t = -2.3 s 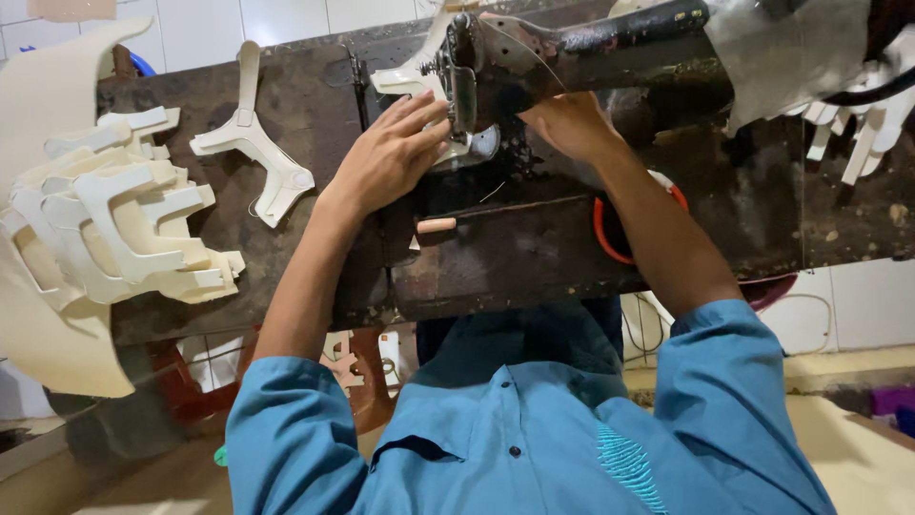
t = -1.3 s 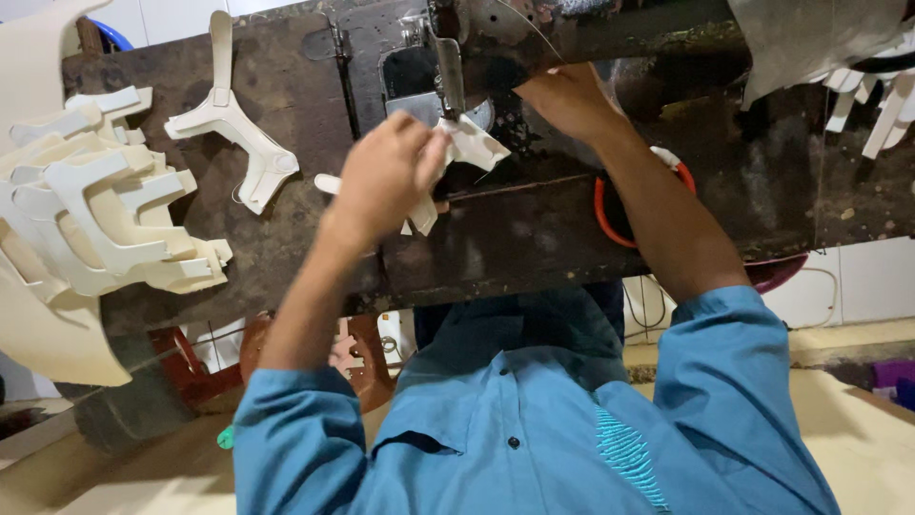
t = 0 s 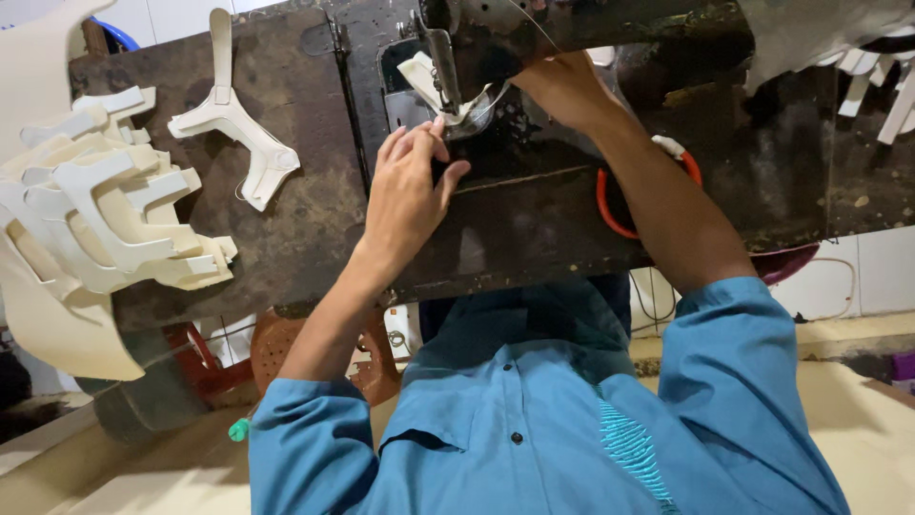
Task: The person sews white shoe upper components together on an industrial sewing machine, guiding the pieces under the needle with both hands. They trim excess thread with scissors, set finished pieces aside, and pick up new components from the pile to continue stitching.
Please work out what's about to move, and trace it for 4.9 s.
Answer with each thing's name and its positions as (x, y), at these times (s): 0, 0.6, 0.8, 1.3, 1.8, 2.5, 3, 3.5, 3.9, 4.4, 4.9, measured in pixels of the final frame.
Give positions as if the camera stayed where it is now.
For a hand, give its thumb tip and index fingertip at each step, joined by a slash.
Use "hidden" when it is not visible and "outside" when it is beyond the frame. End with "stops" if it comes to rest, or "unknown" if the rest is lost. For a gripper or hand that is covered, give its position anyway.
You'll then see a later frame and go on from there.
white Y-shaped shoe upper with strap: (446, 109) (435, 103) (402, 79) (391, 118) (454, 145) (387, 89) (376, 80) (401, 140) (409, 100) (377, 119) (377, 119)
white U-shaped shoe upper piece: (94, 226) (94, 226) (94, 226) (94, 226) (94, 226) (94, 226) (94, 226) (94, 226) (94, 226) (94, 226) (124, 222)
left hand: (457, 160)/(440, 131) (434, 134)/(433, 95) (448, 154)/(437, 120) (461, 165)/(450, 140) (488, 150)/(456, 127) (451, 140)/(433, 104) (443, 126)/(428, 85) (411, 82)/(403, 65) (404, 84)/(380, 25) (286, 194)/(259, 179) (155, 231)/(63, 225)
right hand: (515, 74)/(522, 84) (504, 72)/(509, 73) (500, 70)/(497, 58) (504, 74)/(514, 85) (502, 68)/(502, 65) (516, 60)/(518, 75) unknown

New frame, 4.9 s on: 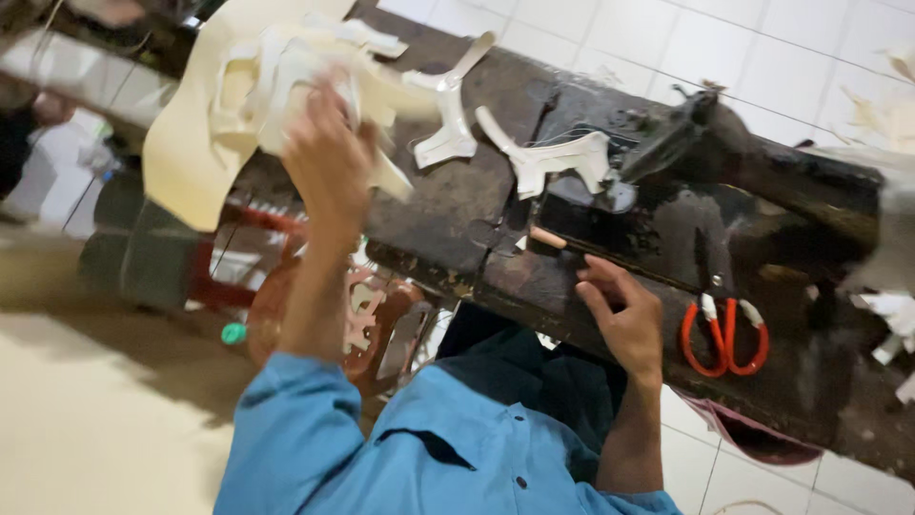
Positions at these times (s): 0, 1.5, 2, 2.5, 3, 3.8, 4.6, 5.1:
white U-shaped shoe upper piece: (350, 112) (589, 274) (598, 277) (653, 250) (616, 269) (636, 248) (638, 237) (644, 236)
left hand: (367, 130)/(330, 86) (618, 292)/(602, 235) (627, 245)/(625, 242) (626, 251)/(628, 235) (586, 253)/(595, 240) (600, 234)/(607, 219) (603, 228)/(607, 215) (605, 221)/(606, 209)
right hand: (575, 283)/(588, 253) (629, 274)/(629, 261) (633, 276)/(622, 261) (632, 265)/(633, 258) (604, 230)/(630, 217) (660, 168)/(676, 142) (680, 213)/(703, 189) (732, 318)/(768, 301)

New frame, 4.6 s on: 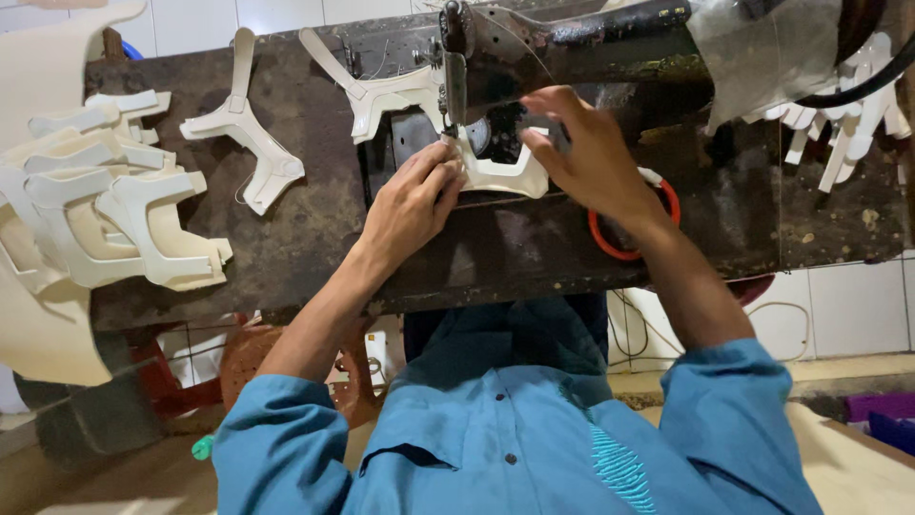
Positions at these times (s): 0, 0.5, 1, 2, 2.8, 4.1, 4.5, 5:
white Y-shaped shoe upper with strap: (392, 92) (392, 92) (392, 92) (353, 53) (263, 141) stops
white U-shaped shoe upper piece: (497, 175) (504, 169) (501, 160) (486, 152) (498, 152) (507, 124) (491, 146) (496, 145)
orange-handled scissors: (612, 192) (612, 192) (618, 184) (536, 149) (620, 187) (632, 174) stops
left hand: (460, 183)/(456, 169) (460, 173)/(454, 161) (442, 153)/(426, 138) (416, 45)/(420, 19) (459, 173)/(454, 149) (493, 140)/(497, 121) (496, 171)/(503, 143) (497, 173)/(504, 143)
right hand: (519, 132)/(529, 94) (622, 209)/(647, 176) (615, 221)/(634, 162) (518, 167)/(557, 147) (611, 223)/(647, 177) (495, 141)/(497, 123) (528, 93)/(529, 90) (511, 105)/(523, 117)

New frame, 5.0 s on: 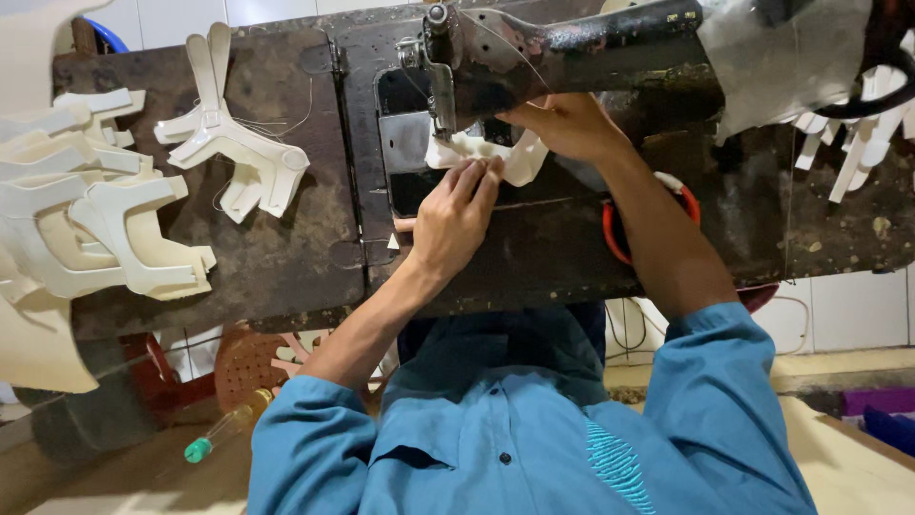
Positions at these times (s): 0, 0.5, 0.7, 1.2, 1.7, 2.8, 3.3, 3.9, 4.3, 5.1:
white U-shaped shoe upper piece: (489, 153) (483, 159) (476, 164) (468, 170) (462, 169) (459, 159) (459, 153) (467, 142) (463, 141) (421, 117)
left hand: (488, 188)/(495, 157) (480, 192)/(487, 163) (467, 193)/(474, 168) (451, 187)/(460, 172) (448, 209)/(452, 177) (450, 195)/(470, 166) (445, 180)/(466, 159) (457, 180)/(452, 161) (452, 169)/(434, 128) (436, 163)/(426, 133)
right hand: (504, 112)/(517, 122) (502, 120)/(496, 108) (501, 118)/(495, 107) (503, 117)/(516, 121) (498, 208)/(483, 195) (499, 198)/(492, 181) (499, 191)/(491, 176) (493, 218)/(477, 194) (486, 111)/(488, 107) (489, 120)/(485, 117)

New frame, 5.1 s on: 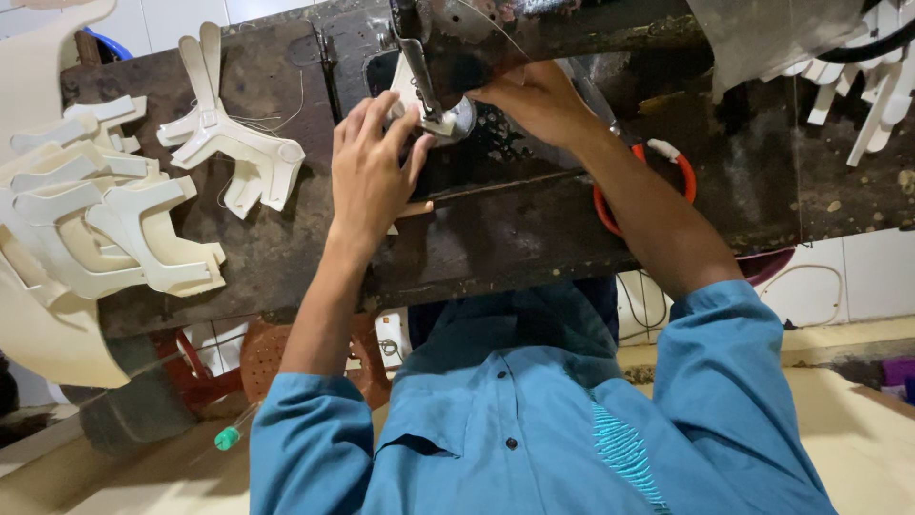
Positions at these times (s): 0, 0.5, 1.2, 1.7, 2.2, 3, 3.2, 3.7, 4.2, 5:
white U-shaped shoe upper piece: (412, 97) (398, 144) (366, 119) (366, 82) (380, 94) (382, 147) stops
narrow white strap with rounded end: hidden hidden hidden hidden hidden hidden hidden hidden (902, 24) (567, 216)
left hand: (425, 140)/(413, 110) (454, 160)/(440, 154) (443, 139)/(413, 117) (428, 128)/(407, 107) (369, 84)/(335, 64) (358, 159)/(294, 124) (401, 180)/(364, 160) (669, 214)/(682, 194) (665, 205)/(675, 185) (555, 192)/(559, 186)
right hand: (476, 93)/(473, 90) (477, 98)/(504, 114) (466, 93)/(464, 81) unknown

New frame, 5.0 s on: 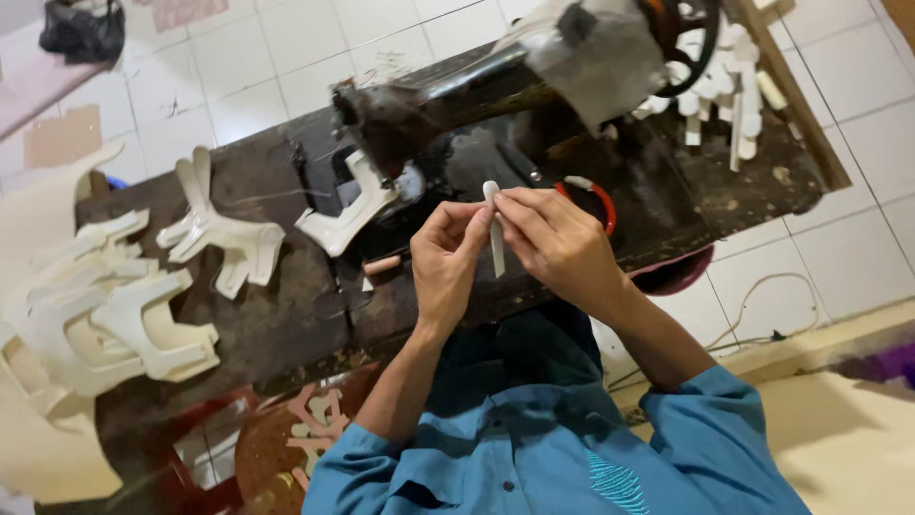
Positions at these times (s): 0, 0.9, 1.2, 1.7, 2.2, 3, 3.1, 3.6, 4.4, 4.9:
white U-shaped shoe upper piece: (355, 216) (355, 216) (355, 216) (355, 216) (355, 216) (367, 196) (365, 193) stops
narrow white strap with rounded end: (495, 229) (459, 261) (461, 270) (418, 285) (423, 264) (414, 184) (410, 177) stops
left hand: (484, 214)/(488, 211) (449, 244)/(442, 234) (455, 242)/(455, 238) (426, 258)/(421, 268) (424, 245)/(416, 236) (390, 221)/(379, 209) (384, 219)/(374, 205) (383, 217)/(374, 208) (382, 216)/(381, 189) (382, 218)/(381, 194)
right hand: (503, 217)/(500, 196) (457, 244)/(450, 224) (466, 242)/(464, 228) (554, 195)/(549, 203) (528, 429)/(527, 409) (414, 178)/(417, 177) (409, 171)/(412, 171) (406, 170)/(412, 167) (682, 13)/(687, 18) (606, 131)/(611, 122)

